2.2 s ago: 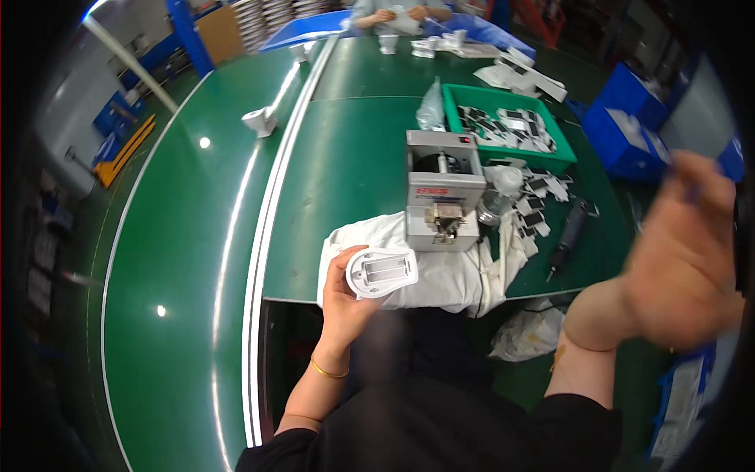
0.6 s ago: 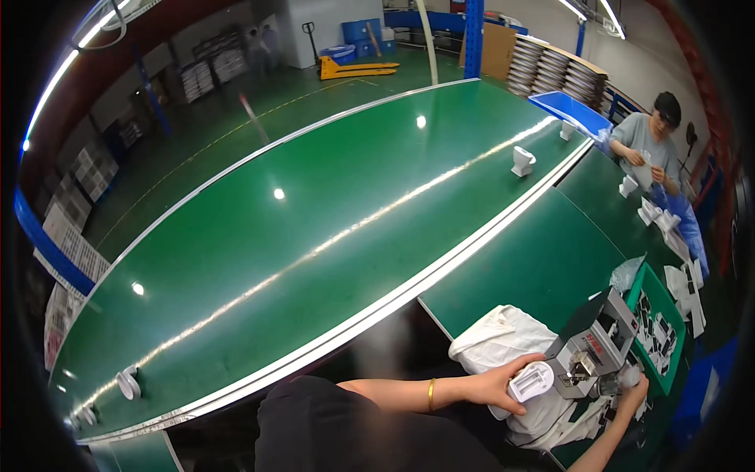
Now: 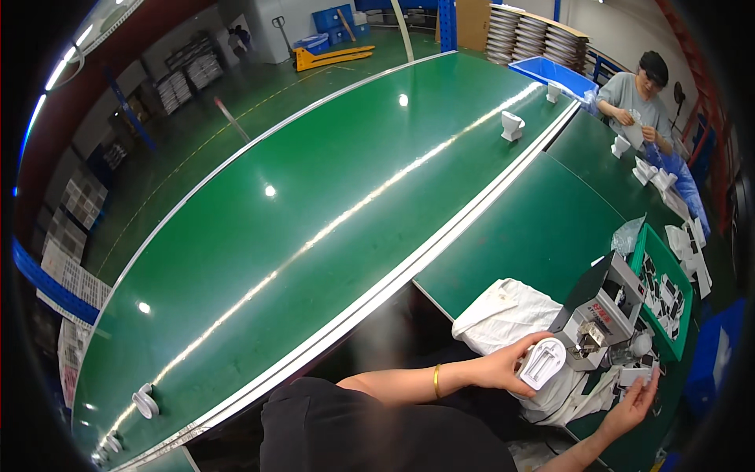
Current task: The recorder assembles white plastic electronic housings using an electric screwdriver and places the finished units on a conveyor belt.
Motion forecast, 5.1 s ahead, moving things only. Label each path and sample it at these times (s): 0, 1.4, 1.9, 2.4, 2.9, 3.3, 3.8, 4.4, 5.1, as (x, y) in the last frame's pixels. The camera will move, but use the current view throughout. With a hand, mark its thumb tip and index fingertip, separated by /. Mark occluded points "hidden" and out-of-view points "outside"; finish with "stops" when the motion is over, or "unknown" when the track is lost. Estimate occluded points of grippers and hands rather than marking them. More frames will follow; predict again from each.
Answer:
white battery cover: (635, 376) (533, 382) (535, 385) (537, 383) (542, 379) (539, 374) (539, 376) (565, 371) (554, 382)
left hand: (529, 395)/(553, 333) (532, 385)/(554, 343) (525, 410)/(554, 337) (524, 413)/(557, 341) (520, 400)/(562, 345) (521, 386)/(563, 356) (516, 384)/(560, 355) (526, 394)/(545, 312) (523, 403)/(547, 320)
right hand: (642, 380)/(656, 368) (543, 378)/(572, 349) (545, 381)/(577, 355) (549, 379)/(571, 356) (548, 379)/(569, 361) (558, 366)/(556, 351) (557, 373)/(557, 350) (574, 374)/(578, 365) (547, 367)/(555, 362)

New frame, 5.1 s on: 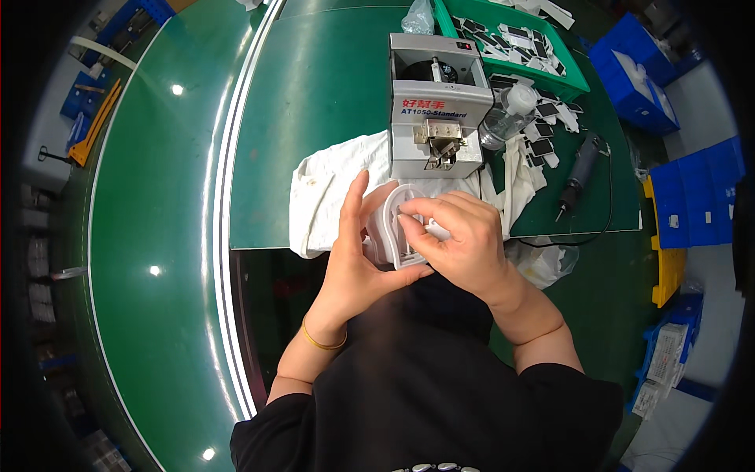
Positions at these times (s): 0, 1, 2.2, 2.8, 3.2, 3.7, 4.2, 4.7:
white plastic housing: (399, 225) (398, 222) (428, 246) (432, 235) (427, 235) (423, 237) (418, 239) (407, 232)
white battery cover: (438, 228) (452, 221) (574, 252) (467, 229) (464, 233) (500, 220) (478, 203) (468, 197)
left hand: (428, 272)/(363, 172) (421, 265)/(364, 175) (431, 310)/(403, 181) (453, 290)/(417, 183) (442, 299)/(402, 179) unknown
right hand: (413, 218)/(414, 208) (432, 209)/(435, 203) (590, 203)/(585, 224) (419, 220)/(452, 224) (476, 222)/(478, 200) (516, 208)/(533, 189) (488, 184)/(491, 173) (502, 170)/(506, 165)

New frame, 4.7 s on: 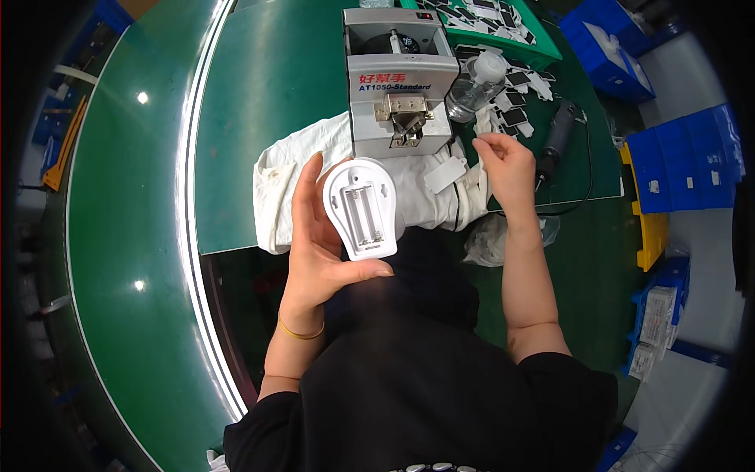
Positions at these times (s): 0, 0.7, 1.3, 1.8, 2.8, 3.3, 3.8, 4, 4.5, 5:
white plastic housing: (375, 217) (357, 208) (358, 207) (358, 206) (366, 212) (369, 215) (367, 213) (367, 212) stops
black tweezers with label: hidden (486, 129) (450, 231) (441, 222) (431, 244) (427, 244) (428, 239) (436, 233) (464, 206) (437, 233)
right hand: (474, 142)/(479, 137) (506, 130)/(508, 128) (503, 233)/(500, 202) (499, 208)/(488, 199) (464, 252)/(474, 233) (461, 255)/(471, 239) (460, 254)/(471, 247) (465, 249)/(480, 243) (490, 230)/(510, 223) (470, 252)/(479, 242)

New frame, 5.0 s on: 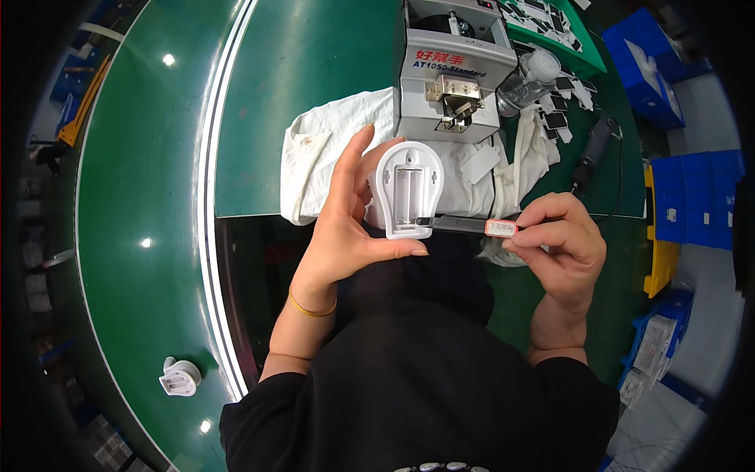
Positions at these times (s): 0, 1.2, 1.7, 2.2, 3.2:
white plastic housing: (407, 188) (380, 173) (383, 175) (389, 176) (403, 180)
black tweezers with label: (484, 225) (538, 164) (543, 147) (522, 149) (524, 151)
left hand: (432, 262)/(369, 127) (417, 235)/(333, 119) (418, 237)/(337, 120) (423, 239)/(341, 120) (421, 227)/(371, 123)
right hand: (506, 249)/(519, 241) (551, 178)/(557, 174) (555, 166)/(556, 156) (506, 146)/(511, 134) (420, 217)/(421, 212)

